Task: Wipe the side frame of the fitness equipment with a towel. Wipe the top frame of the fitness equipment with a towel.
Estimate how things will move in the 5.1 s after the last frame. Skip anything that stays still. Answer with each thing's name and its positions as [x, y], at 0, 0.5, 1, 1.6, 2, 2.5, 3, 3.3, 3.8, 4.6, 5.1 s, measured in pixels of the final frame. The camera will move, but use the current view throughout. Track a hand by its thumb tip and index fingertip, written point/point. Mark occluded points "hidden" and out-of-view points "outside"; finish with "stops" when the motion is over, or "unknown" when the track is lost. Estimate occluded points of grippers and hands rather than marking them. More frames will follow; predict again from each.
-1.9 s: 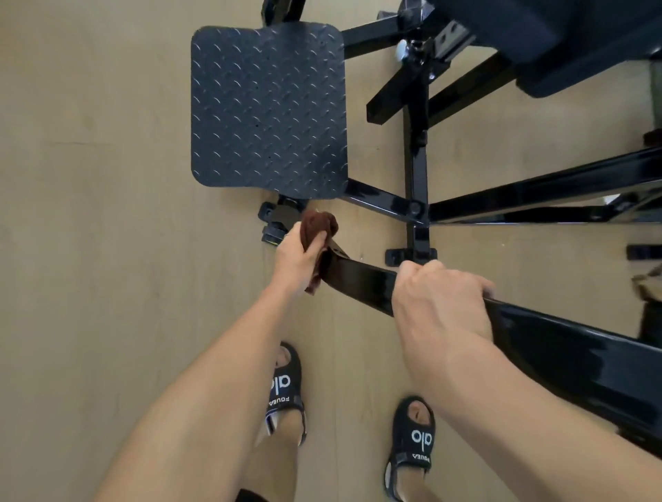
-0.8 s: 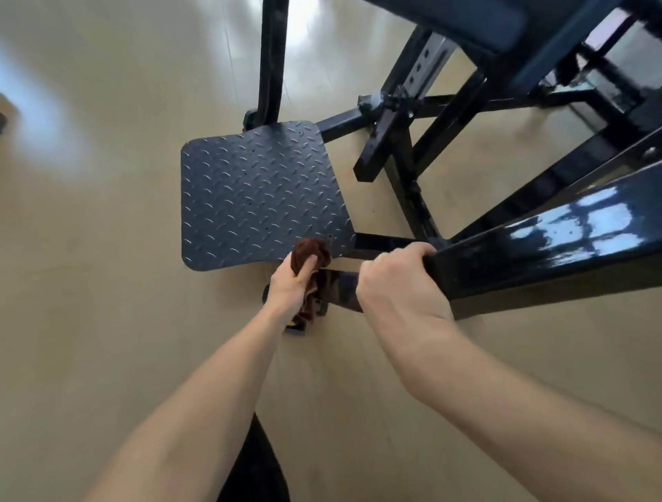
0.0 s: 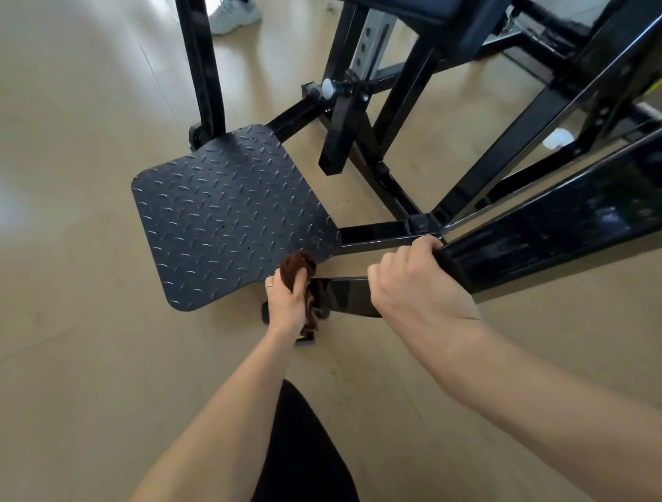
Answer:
brown towel: [300, 271] [350, 265] hidden hidden hidden hidden hidden hidden hidden hidden hidden
left hand: [301, 267]/[295, 265] [363, 258]/[357, 253] unknown
right hand: [407, 279]/[401, 264] [419, 303]/[396, 267] unknown

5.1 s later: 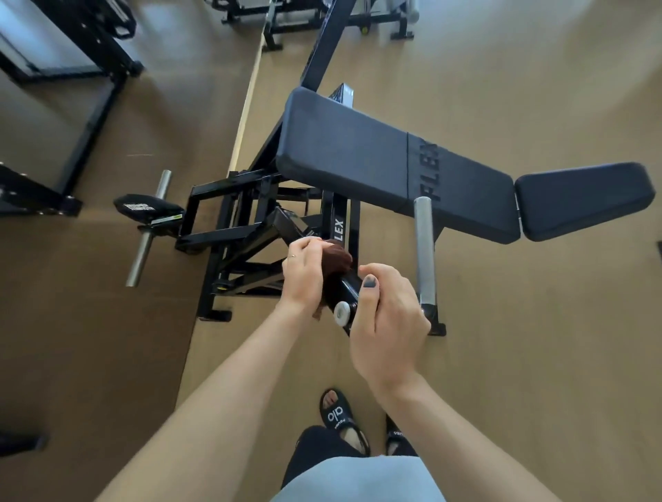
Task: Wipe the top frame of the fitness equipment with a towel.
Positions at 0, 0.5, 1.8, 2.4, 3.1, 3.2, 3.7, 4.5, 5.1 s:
brown towel: [335, 261] [345, 272] [304, 233] [298, 228] [289, 209] [288, 211] [263, 221] [266, 225] [260, 224]
left hand: [319, 239]/[325, 239] [330, 254]/[338, 252] [294, 216]/[301, 218] [294, 216]/[306, 215] [280, 200]/[288, 200] [281, 202]/[289, 205] [255, 214]/[260, 221] stops
right hand: [379, 274]/[361, 272] [379, 278]/[365, 281] [315, 276]/[323, 237] [311, 274]/[322, 249] [297, 263]/[312, 233] [291, 257]/[307, 224] [291, 244]/[297, 221] [292, 241]/[298, 218] [293, 238]/[298, 219]

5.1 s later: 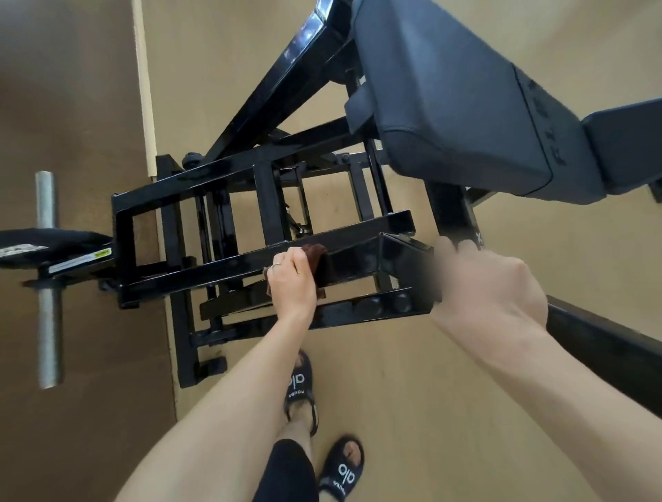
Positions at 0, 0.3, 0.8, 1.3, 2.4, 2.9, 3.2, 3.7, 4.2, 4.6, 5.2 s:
brown towel: [313, 259] [341, 249] [263, 279] [246, 290] [210, 298] [222, 296] [215, 293] [245, 293] [302, 274] [300, 283] [360, 314]
left hand: [293, 248]/[305, 257] [325, 248]/[335, 244] [246, 283]/[257, 277] [228, 297]/[238, 287] [197, 302]/[206, 301] [209, 301]/[219, 295] [200, 297]/[208, 296] [234, 302]/[241, 293] [288, 280]/[294, 264] [289, 290]/[292, 276] [355, 318]/[358, 300]
right hand: [441, 293]/[448, 257] [428, 297]/[422, 240] [305, 248]/[335, 262] [260, 288]/[283, 271] [259, 282]/[283, 275] [260, 282]/[282, 277] [260, 283]/[282, 276] [257, 283]/[280, 276] [308, 276]/[322, 248] [348, 322]/[354, 294] [379, 325]/[386, 299]

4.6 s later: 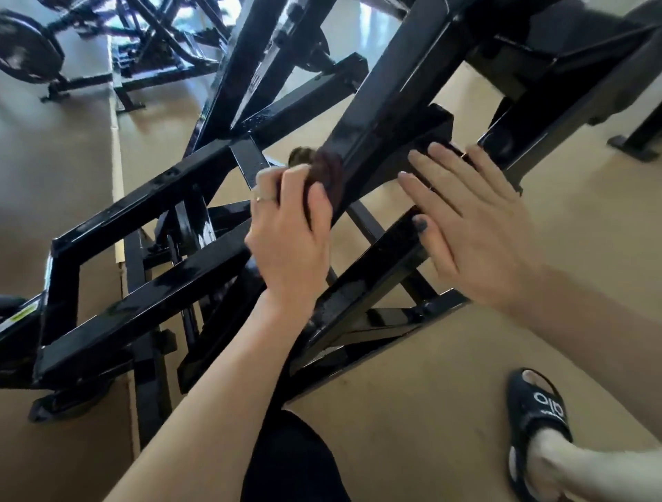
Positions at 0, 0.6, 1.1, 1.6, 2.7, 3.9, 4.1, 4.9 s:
brown towel: [324, 176] [434, 208] [351, 286] [320, 325] [318, 328] [487, 151] [504, 146] [500, 126]
left hand: [308, 181]/[307, 180] [431, 204]/[420, 198] [358, 298]/[343, 275] [331, 339]/[317, 314] [324, 349]/[311, 325] [499, 148]/[478, 123] [508, 153]/[496, 119] [510, 128]/[503, 101]
right hand: [424, 203]/[414, 166] [475, 205]/[467, 159] [449, 205]/[455, 166] [447, 206]/[460, 166] [340, 261]/[358, 265] [564, 101]/[548, 67] [609, 55]/[599, 21] [633, 48]/[625, 6]

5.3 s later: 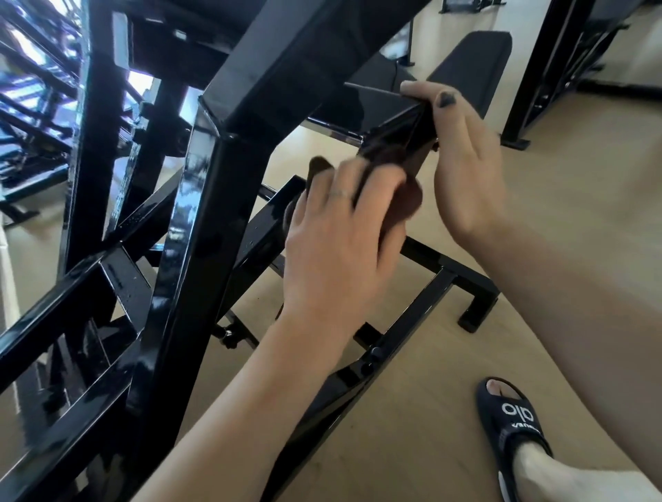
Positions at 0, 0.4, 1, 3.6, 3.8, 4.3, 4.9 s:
brown towel: [398, 202] [421, 82] [348, 109] [237, 301] [254, 241] [236, 314] [309, 302]
left hand: [394, 213]/[389, 180] [416, 78]/[401, 59] [325, 86]/[318, 82] [190, 193]/[178, 124] [194, 200]/[172, 110] [185, 194]/[177, 118] [288, 293]/[265, 222]
right hand: [449, 95]/[403, 93] [456, 96]/[415, 123] [452, 110]/[406, 98] [242, 254]/[250, 210] [278, 194]/[278, 170] [215, 289]/[229, 233] [298, 265]/[303, 223]

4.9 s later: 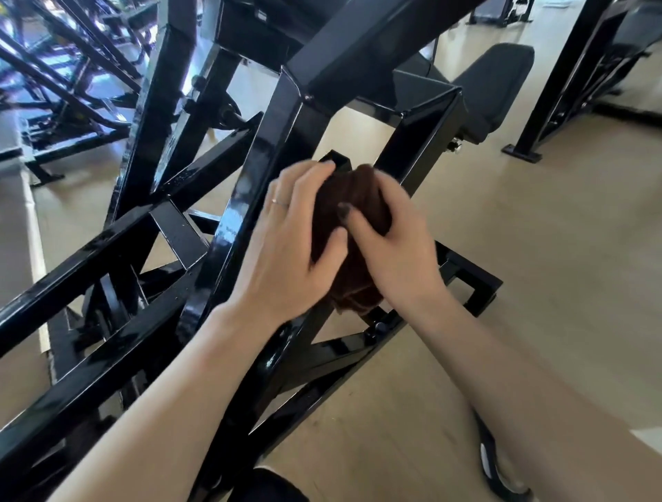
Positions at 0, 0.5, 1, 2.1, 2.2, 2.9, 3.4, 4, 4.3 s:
brown towel: [352, 236] [378, 191] [368, 193] [302, 311] [287, 339] [250, 406] [251, 424] [195, 435] outside
left hand: [338, 225]/[325, 168] [387, 186]/[357, 158] [369, 189]/[352, 175] [306, 320]/[287, 294] [287, 352]/[271, 327] [244, 401]/[227, 381] [237, 399]/[229, 397] [199, 454]/[180, 448] outside
right hand: [347, 206]/[353, 174] [432, 146]/[426, 122] [439, 118]/[453, 73] [346, 239]/[391, 189] [350, 249]/[389, 201] [227, 359]/[269, 355] [204, 405]/[249, 376] [191, 450]/[234, 414] [187, 446]/[233, 413]

